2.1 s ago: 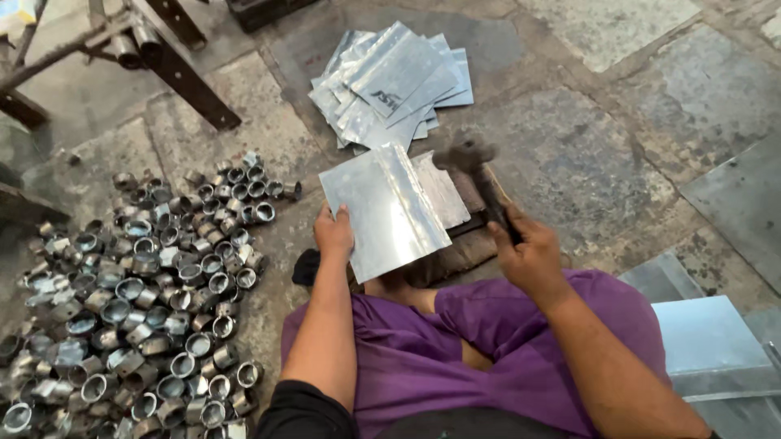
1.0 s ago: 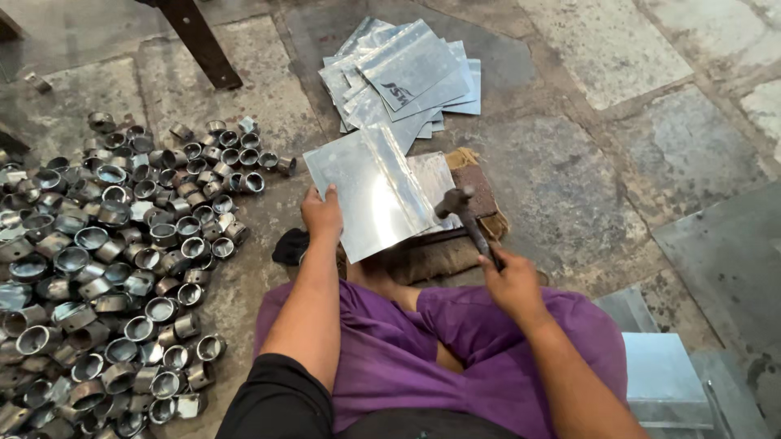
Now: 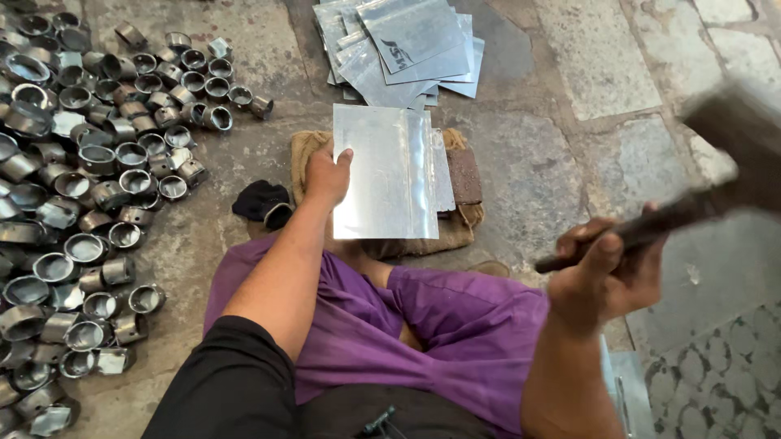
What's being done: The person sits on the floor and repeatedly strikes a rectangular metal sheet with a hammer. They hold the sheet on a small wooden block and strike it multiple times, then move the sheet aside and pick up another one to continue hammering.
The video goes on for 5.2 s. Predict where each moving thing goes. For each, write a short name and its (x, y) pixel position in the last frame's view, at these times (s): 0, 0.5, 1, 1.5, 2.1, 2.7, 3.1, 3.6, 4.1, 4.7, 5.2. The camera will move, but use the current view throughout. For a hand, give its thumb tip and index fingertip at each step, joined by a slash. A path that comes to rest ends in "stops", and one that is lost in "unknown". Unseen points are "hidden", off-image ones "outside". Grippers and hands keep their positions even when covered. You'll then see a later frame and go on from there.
ball-peen hammer: (689, 207) (608, 157) (515, 145) (481, 164) (536, 149) (449, 157) (563, 146) (471, 199) (473, 204) (473, 206) (527, 189)
rectangular metal sheet: (384, 172) (393, 179) (392, 182) (389, 192) (386, 192) (380, 195) (379, 196) (372, 192) (341, 144) (362, 148) (348, 169)
left hand: (349, 151)/(346, 139) (358, 154)/(355, 144) (359, 156)/(355, 148) (358, 161)/(355, 151) (353, 165)/(350, 154) (348, 170)/(348, 163) (347, 170)/(343, 166) (341, 173)/(336, 168) (325, 155)/(336, 172) (338, 155)/(341, 147) (323, 163)/(310, 158)
right hand: (595, 241)/(615, 209) (565, 214)/(577, 192) (500, 201)/(510, 185) (480, 209)/(491, 188) (499, 193)/(508, 176) (462, 180)/(469, 160) (513, 186)/(527, 165) (467, 225)/(475, 212) (462, 231)/(471, 227) (464, 214)/(462, 221) (511, 228)/(522, 211)

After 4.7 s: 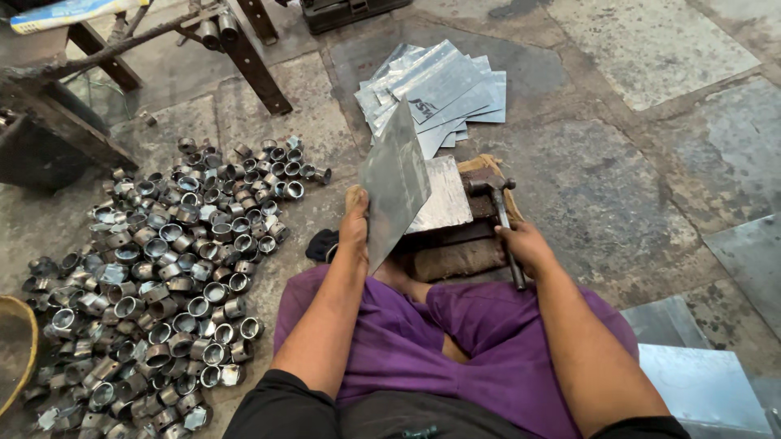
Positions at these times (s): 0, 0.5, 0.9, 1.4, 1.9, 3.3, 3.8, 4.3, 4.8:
ball-peen hammer: (503, 217) (513, 185) (473, 217) (519, 229) (519, 234) (509, 228) stops
rectangular metal sheet: (395, 185) (390, 206) (385, 201) (395, 190) (443, 86) (450, 99) stops
rectangular metal sheet: (702, 390) (702, 390) (702, 390) (702, 390) (702, 390) (702, 390) (664, 377) (660, 379) (711, 338)
left hand: (363, 193)/(369, 187) (358, 202)/(350, 201) (355, 201)/(347, 201) (348, 192)/(354, 189) (392, 139)/(394, 138) (362, 216)/(362, 214) (358, 219)/(361, 216) (359, 218)/(359, 219) (354, 214)/(356, 215)
right hand: (497, 227)/(497, 235) (513, 226)/(524, 209) (491, 246)/(500, 231) (514, 248)/(513, 244) (513, 249)/(512, 242) (615, 361)/(629, 339) outside (771, 424)/(757, 428) (770, 351)/(764, 352)

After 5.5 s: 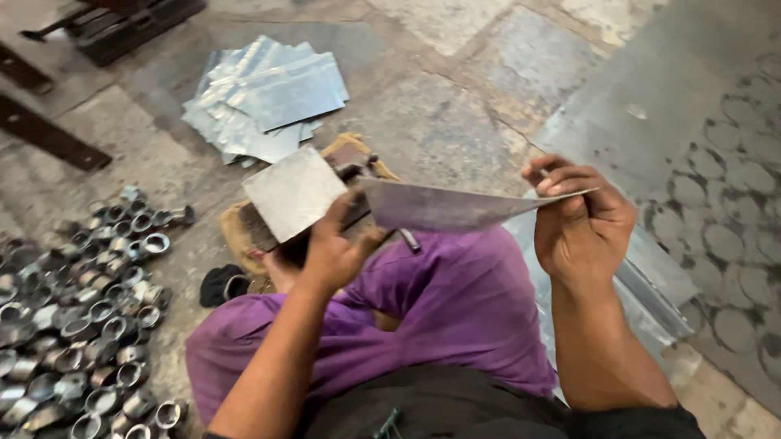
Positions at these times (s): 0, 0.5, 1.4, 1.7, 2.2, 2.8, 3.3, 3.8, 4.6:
ball-peen hammer: (370, 177) (369, 185) (367, 197) (329, 163) (286, 219) (287, 213) (356, 161) (367, 166) (413, 176)
rectangular metal sheet: (470, 207) (331, 185) (252, 200) (243, 191) (239, 190) (248, 192) (251, 190) (257, 204) (267, 206)
left hand: (374, 226)/(365, 202) (294, 209)/(310, 208) (242, 213)/(231, 209) (241, 206)/(224, 203) (237, 201)/(221, 199) (242, 202)/(230, 201) (244, 208)/(227, 204) (241, 209)/(221, 210) (255, 214)/(211, 210)
right hand: (574, 199)/(553, 191) (475, 224)/(489, 197) (374, 203)/(376, 203) (368, 200)/(369, 171) (345, 224)/(337, 201) (338, 219)/(335, 205) (360, 200)/(371, 180) (406, 165)/(413, 145) (373, 193)/(373, 178)

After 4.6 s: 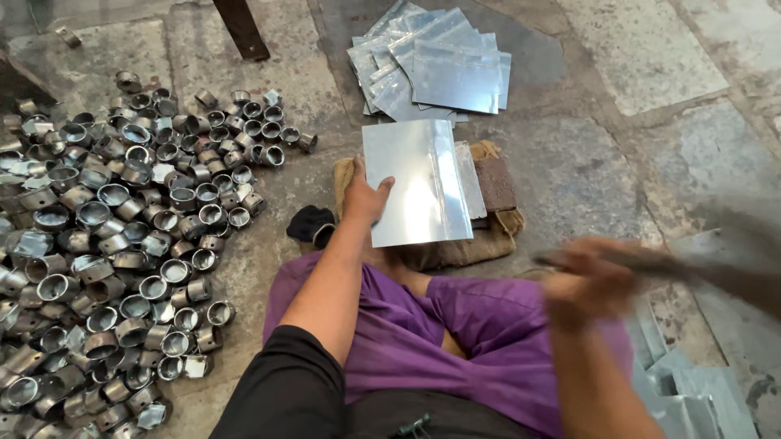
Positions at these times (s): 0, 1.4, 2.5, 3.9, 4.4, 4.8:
ball-peen hammer: (671, 268) (470, 205) (742, 265) (476, 218) (634, 220) (681, 160)
rectangular metal sheet: (416, 183) (418, 184) (420, 201) (425, 200) (425, 211) (424, 215)
left hand: (391, 181)/(353, 156) (393, 182)/(353, 149) (398, 190)/(377, 163) (401, 192)/(394, 173) (402, 198)/(395, 178) (399, 199)/(394, 181)
right hand: (564, 241)/(572, 225) (503, 234)/(507, 221) outside/(766, 276) (500, 256)/(506, 240) (539, 253)/(557, 225) (592, 230)/(607, 207)

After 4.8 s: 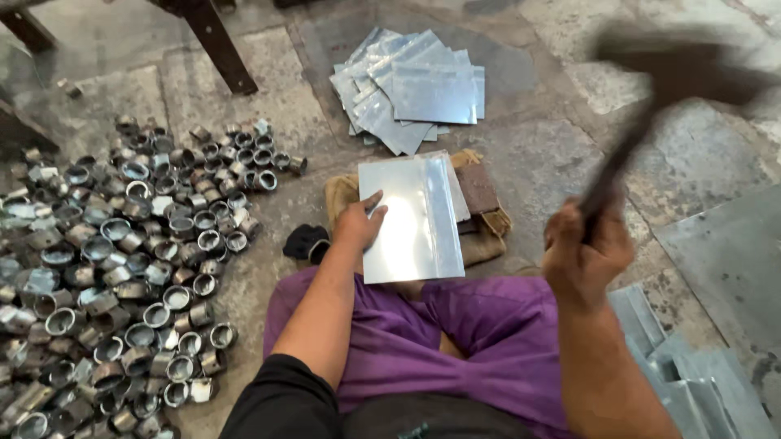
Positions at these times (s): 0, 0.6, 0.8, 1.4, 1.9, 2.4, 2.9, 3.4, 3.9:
ball-peen hammer: (628, 140) (609, 159) (457, 177) (452, 162) (472, 150) (460, 200) (487, 195) (452, 227) (500, 200)
rectangular metal sheet: (410, 219) (409, 215) (408, 210) (410, 225) (412, 215) (408, 208) (407, 203) (396, 201) (388, 197)
left hand: (385, 207)/(379, 189) (382, 203)/(378, 187) (381, 204)/(378, 188) (383, 205)/(381, 190) (388, 199)/(381, 183) (382, 196)/(377, 183) (377, 192)/(373, 180) (365, 188)/(362, 179) (356, 185)/(352, 176)
right hand: (557, 214)/(570, 191) (520, 204)/(525, 196) (477, 211)/(484, 194) (477, 207)/(484, 182) (492, 197)/(499, 183) (487, 224)/(491, 211) (497, 235)/(505, 219) (484, 263)/(486, 241) (512, 253)/(522, 232)

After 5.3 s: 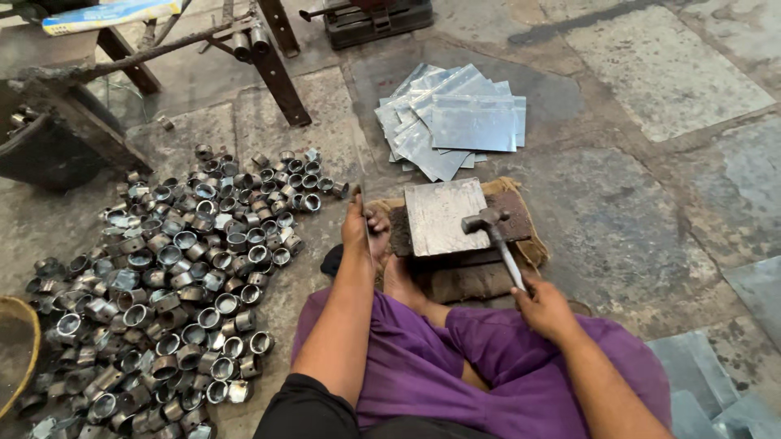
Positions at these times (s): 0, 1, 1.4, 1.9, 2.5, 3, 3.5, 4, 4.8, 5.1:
ball-peen hammer: (502, 248) (509, 252) (521, 264) (521, 264) (521, 264) (521, 264) (521, 264) (521, 264) (510, 264) (516, 271)
rectangular metal sheet: (364, 207) (490, 129) stops
rectangular metal sheet: hidden hidden outside outside outside outside outside (531, 203) (393, 211) (393, 209)
left hand: (357, 197)/(361, 188) (375, 228)/(371, 222) (371, 228)/(367, 224) (364, 226)/(360, 221) (371, 229)/(366, 224) (371, 229)/(369, 224) (418, 218)/(414, 210) (538, 292)/(556, 278) (362, 213)/(369, 219) (371, 212)/(371, 216)
right hand: (512, 291)/(516, 289) (503, 289)/(510, 270) (589, 321)/(612, 293) (707, 432)/(722, 422) outside outside outside (678, 207)/(657, 188) (513, 276)/(523, 256) (519, 275)/(517, 275)

